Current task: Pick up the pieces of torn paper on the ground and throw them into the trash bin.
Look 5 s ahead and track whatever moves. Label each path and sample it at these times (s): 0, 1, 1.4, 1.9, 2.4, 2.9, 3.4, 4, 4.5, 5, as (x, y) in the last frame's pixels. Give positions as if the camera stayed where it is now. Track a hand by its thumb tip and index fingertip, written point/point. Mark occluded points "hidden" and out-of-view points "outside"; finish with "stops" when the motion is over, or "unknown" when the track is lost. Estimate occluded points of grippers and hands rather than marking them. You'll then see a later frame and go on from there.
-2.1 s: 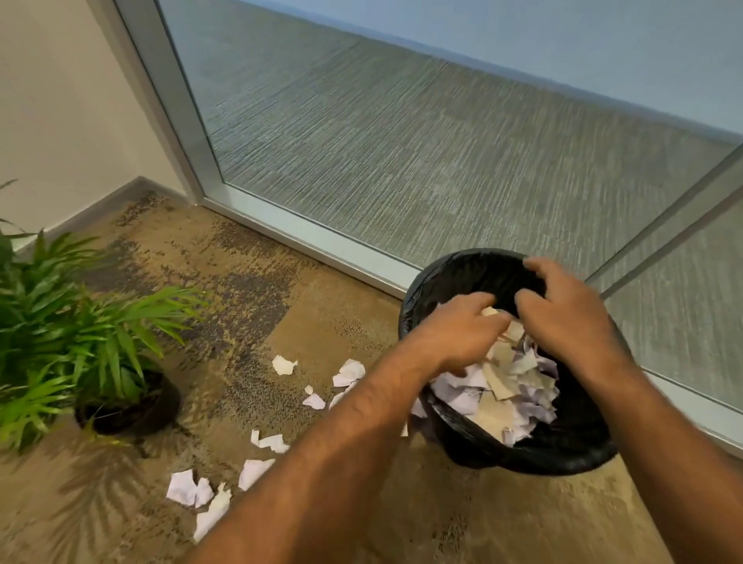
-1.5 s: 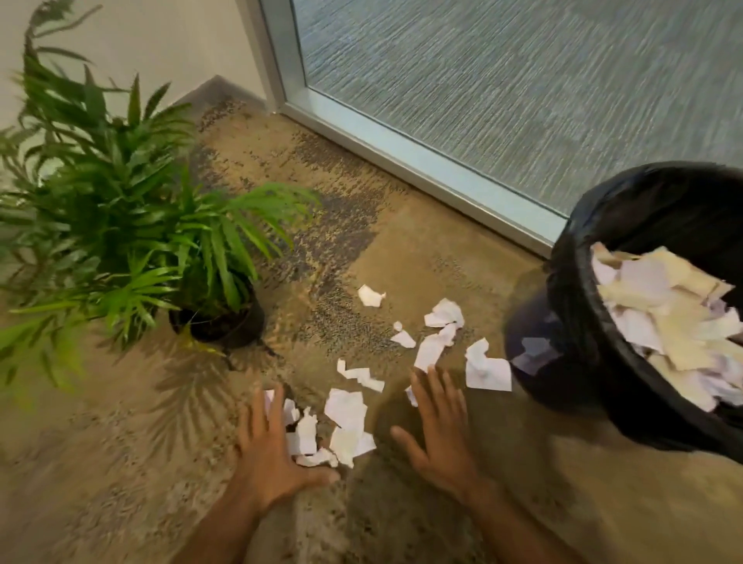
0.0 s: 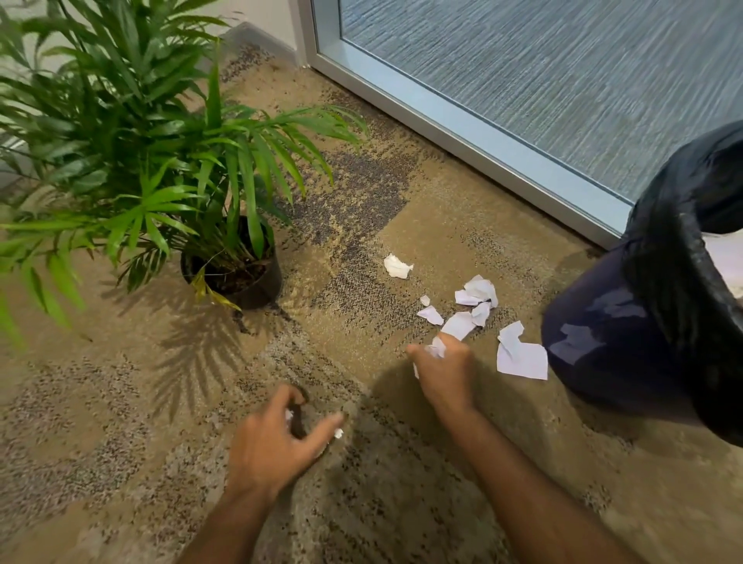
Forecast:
bunch of torn white paper scraps: (293, 421) outside outside hidden hidden hidden hidden hidden hidden hidden
bunch of torn lilac and white paper scraps: (434, 354) outside hidden hidden hidden hidden hidden hidden hidden hidden
large notched paper scrap: (520, 355) (520, 355) (520, 355) (513, 348) (506, 342) (503, 342) hidden hidden hidden hidden
crumpled lilac paper scrap: (477, 292) (477, 292) (477, 292) (477, 292) (477, 292) (477, 292) (483, 303) (490, 308) hidden hidden
left hand: (337, 418)/(304, 411) outside outside (495, 262)/(477, 238) (467, 329)/(444, 311) (471, 329)/(446, 302) (443, 316)/(442, 310) (377, 246)/(379, 270) (403, 256)/(388, 271) (408, 281)/(413, 314)
right hand: (410, 345)/(427, 359) outside outside (541, 325)/(534, 288) (485, 357)/(493, 340) (493, 325)/(499, 320) (472, 290)/(486, 301) (477, 289)/(490, 306) (472, 293)/(487, 315) (460, 341)/(471, 355)

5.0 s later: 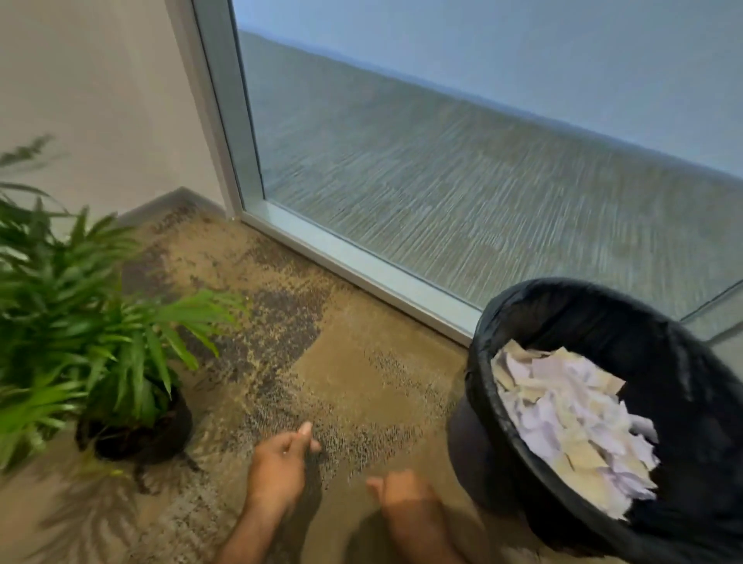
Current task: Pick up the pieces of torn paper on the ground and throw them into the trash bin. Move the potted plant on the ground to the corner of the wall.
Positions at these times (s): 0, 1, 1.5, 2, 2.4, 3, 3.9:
potted green palm plant: (87, 355) (87, 355) (87, 355) (87, 355) (120, 329) (68, 271) outside
left hand: (308, 420)/(315, 452) outside/(650, 363) (323, 419)/(319, 410) (92, 502)/(87, 467) (96, 480)/(100, 502) outside outside
right hand: (371, 469)/(386, 480) (672, 358)/(632, 378) (420, 343)/(422, 328) (158, 479)/(129, 440) (149, 451)/(143, 447) (24, 385)/(37, 387) outside

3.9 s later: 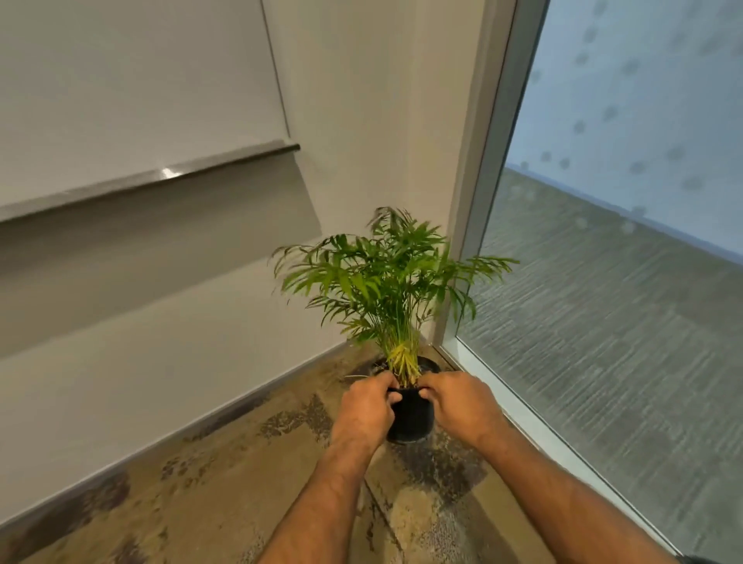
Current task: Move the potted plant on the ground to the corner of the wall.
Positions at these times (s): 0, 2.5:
left hand: (394, 391)/(398, 391) (388, 350)/(381, 341)
right hand: (420, 387)/(415, 385) (406, 349)/(405, 356)

